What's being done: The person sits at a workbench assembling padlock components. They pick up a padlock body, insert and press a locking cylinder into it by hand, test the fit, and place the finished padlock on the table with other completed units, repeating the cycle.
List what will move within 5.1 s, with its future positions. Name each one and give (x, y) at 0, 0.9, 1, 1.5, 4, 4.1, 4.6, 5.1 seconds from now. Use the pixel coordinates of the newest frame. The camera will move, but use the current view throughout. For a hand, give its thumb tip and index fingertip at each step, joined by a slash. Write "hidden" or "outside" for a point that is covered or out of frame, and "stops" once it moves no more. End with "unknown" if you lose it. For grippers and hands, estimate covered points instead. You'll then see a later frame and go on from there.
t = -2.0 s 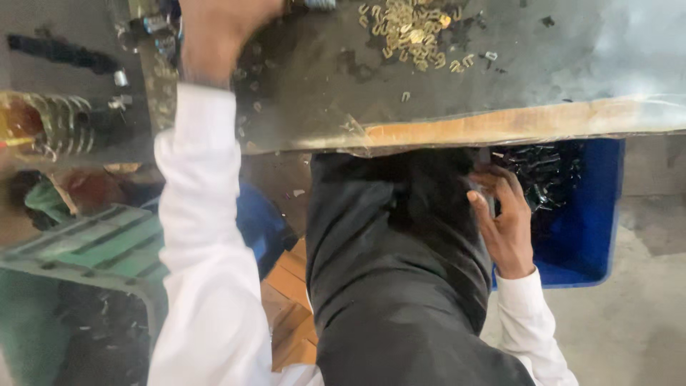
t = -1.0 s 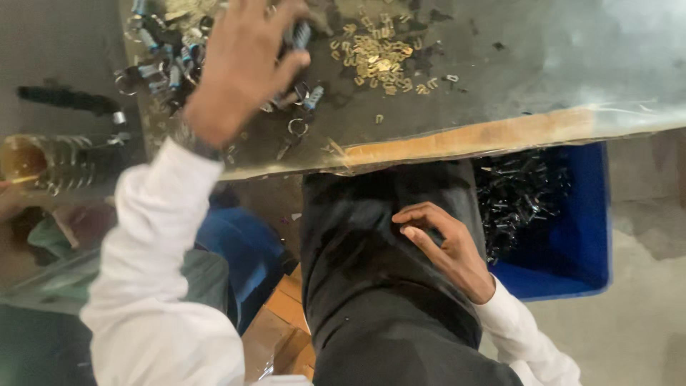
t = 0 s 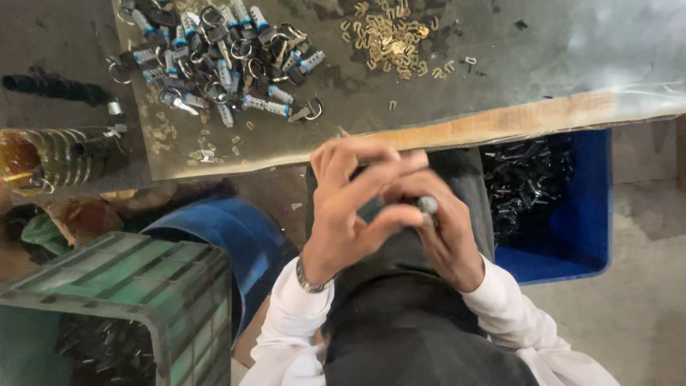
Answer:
silver and blue lock cylinder with keys: (427, 205) (417, 189) (415, 191) (409, 192) (379, 195) (385, 185) (411, 211) (428, 221)
black tubular lock body: hidden hidden hidden hidden (554, 7) (532, 100) (473, 211) (456, 220)
left hand: (418, 203)/(406, 153) (388, 189)/(390, 180) (386, 188)/(388, 182) (390, 192)/(385, 180) (391, 200)/(395, 184) (383, 192)/(397, 175) (405, 217)/(415, 216) (419, 223)/(423, 222)
right hand: (408, 207)/(397, 202) (420, 202)/(416, 189) (420, 203)/(415, 190) (418, 200)/(411, 192) (540, 56)/(574, 16) (535, 111)/(554, 76) (499, 194)/(485, 192) (472, 205)/(469, 202)

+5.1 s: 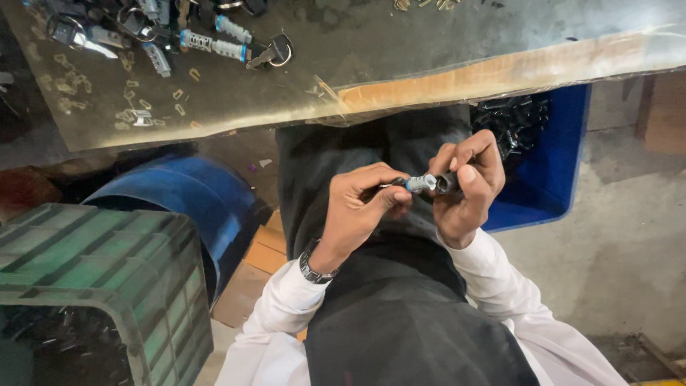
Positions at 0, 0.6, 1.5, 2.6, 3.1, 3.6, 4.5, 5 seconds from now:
silver and blue lock cylinder with keys: (416, 184) (441, 187) (433, 191) (417, 170) (365, 67) (356, 59) stops
black tubular lock body: (447, 183) (451, 187) hidden (430, 169) (434, 97) (398, 87) (424, 163) (421, 150)
left hand: (407, 188)/(410, 185) (420, 203)/(427, 188) (432, 182)/(430, 190) (416, 182)/(408, 166) (348, 65)/(344, 65) (344, 49)/(334, 53) (380, 164)/(377, 149) (387, 170)/(387, 152)
right hand: (467, 167)/(461, 162) (452, 159)/(450, 177) (437, 181)/(457, 192) (433, 136)/(438, 156) (412, 61)/(415, 76) (374, 73)/(365, 34) (428, 146)/(413, 155) (440, 133)/(424, 137)

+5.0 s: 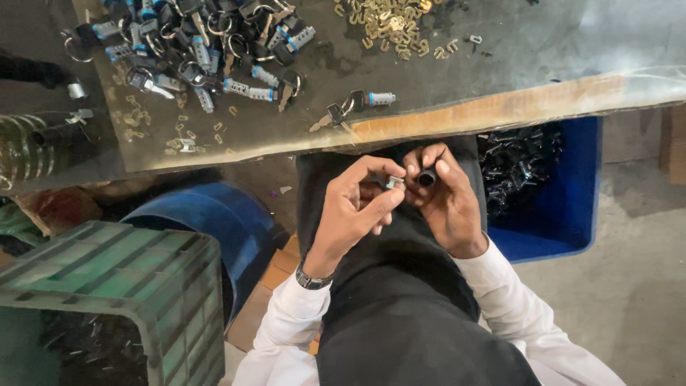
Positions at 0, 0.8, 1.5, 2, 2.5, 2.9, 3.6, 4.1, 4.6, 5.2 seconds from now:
silver and blue lock cylinder with keys: (371, 100) (371, 100) (371, 100) (371, 100) (371, 94) (379, 180) (407, 202) (420, 206) hidden hidden
black tubular lock body: (428, 178) (425, 179) (423, 179) (426, 179) (431, 185) (448, 173) (452, 203) (445, 204) hidden hidden
small silver metal insert: (394, 183) (410, 180) (410, 184) hidden hidden hidden hidden hidden hidden hidden
silver and blue lock cylinder with keys: (266, 94) (266, 94) (266, 94) (266, 94) (266, 94) (266, 94) (266, 94) (266, 94) (266, 94) (289, 104)
left hand: (396, 195)/(396, 179) (418, 191)/(407, 169) (420, 194)/(407, 174) (393, 176)/(382, 146) (364, 110)/(362, 78) (369, 202)/(388, 168) (398, 214)/(407, 215) (409, 211)/(402, 203) (441, 218)/(447, 195) (310, 102)/(293, 84)
right hand: (444, 163)/(430, 166) (442, 168)/(436, 163) (433, 177)/(434, 169) (440, 171)/(435, 167) (447, 168)/(433, 170) (461, 178)/(445, 162) (475, 189)/(459, 188) (457, 184)/(454, 186) (464, 178)/(466, 193) (480, 176)/(480, 161)

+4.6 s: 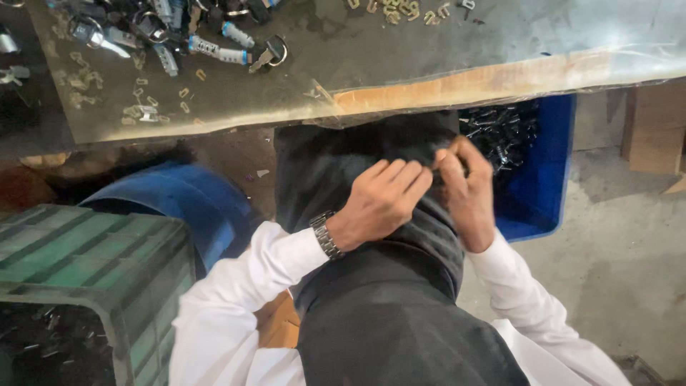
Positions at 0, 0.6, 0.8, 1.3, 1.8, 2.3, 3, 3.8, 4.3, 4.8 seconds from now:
silver and blue lock cylinder with keys: (239, 57) (265, 65) (369, 80) (437, 171) (415, 153) (400, 149) (405, 155) (408, 178) (355, 187) (339, 148)
left hand: (424, 197)/(430, 174) (289, 67)/(270, 43) (348, 123)/(345, 104) (412, 95)/(393, 20) (359, 123)/(331, 64) (364, 158)/(365, 144) (382, 155)/(379, 145) (402, 180)/(404, 164) (368, 192)/(362, 176) (328, 157)/(353, 132)
right hand: (446, 157)/(449, 173) (465, 154)/(464, 139) (427, 163)/(378, 152) (421, 171)/(407, 170) (418, 164)/(397, 159) (408, 158)/(394, 145) (420, 152)/(403, 160) (414, 173)/(414, 176) unknown

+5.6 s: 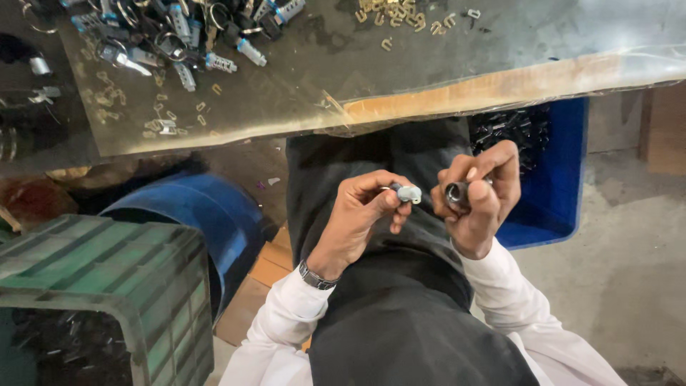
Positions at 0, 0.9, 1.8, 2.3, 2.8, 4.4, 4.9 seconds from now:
silver and blue lock cylinder with keys: (405, 193) (451, 192) hidden hidden hidden hidden hidden
silver and blue lock cylinder with keys: (287, 11) hidden (423, 145) (449, 157) (433, 153) (419, 191) (383, 191)
left hand: (393, 195)/(406, 194) (438, 208)/(451, 186) (423, 166)/(411, 113) (358, 140)/(348, 137) (400, 160)/(400, 147) (410, 202)/(412, 178) (397, 197)/(392, 184)
right hand: (484, 183)/(480, 174) (458, 172)/(464, 190) (419, 163)/(404, 144) (456, 161)/(428, 165) (430, 163)/(421, 156) (442, 206)/(445, 178) unknown

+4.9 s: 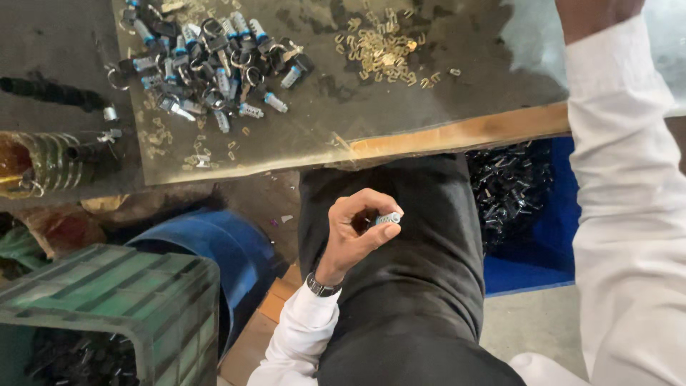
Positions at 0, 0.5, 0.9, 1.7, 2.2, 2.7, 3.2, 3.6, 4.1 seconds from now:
silver and blue lock cylinder with keys: (385, 220) (378, 190) (388, 201) (418, 213) (477, 215) hidden hidden hidden hidden
black tubular lock body: hidden hidden (462, 181) (440, 212) (495, 216) hidden hidden hidden hidden
silver and blue lock cylinder with keys: (293, 75) (293, 75) (293, 75) (293, 75) (293, 75) (304, 86) (427, 204) (424, 190) (412, 200)
left hand: (397, 226)/(393, 215) (373, 192)/(389, 182) (381, 210)/(396, 207) (412, 219)/(403, 211) (462, 228)/(461, 194) (308, 95)/(298, 90) (391, 131)/(364, 74) (365, 176)/(361, 169) (399, 199)/(393, 188)

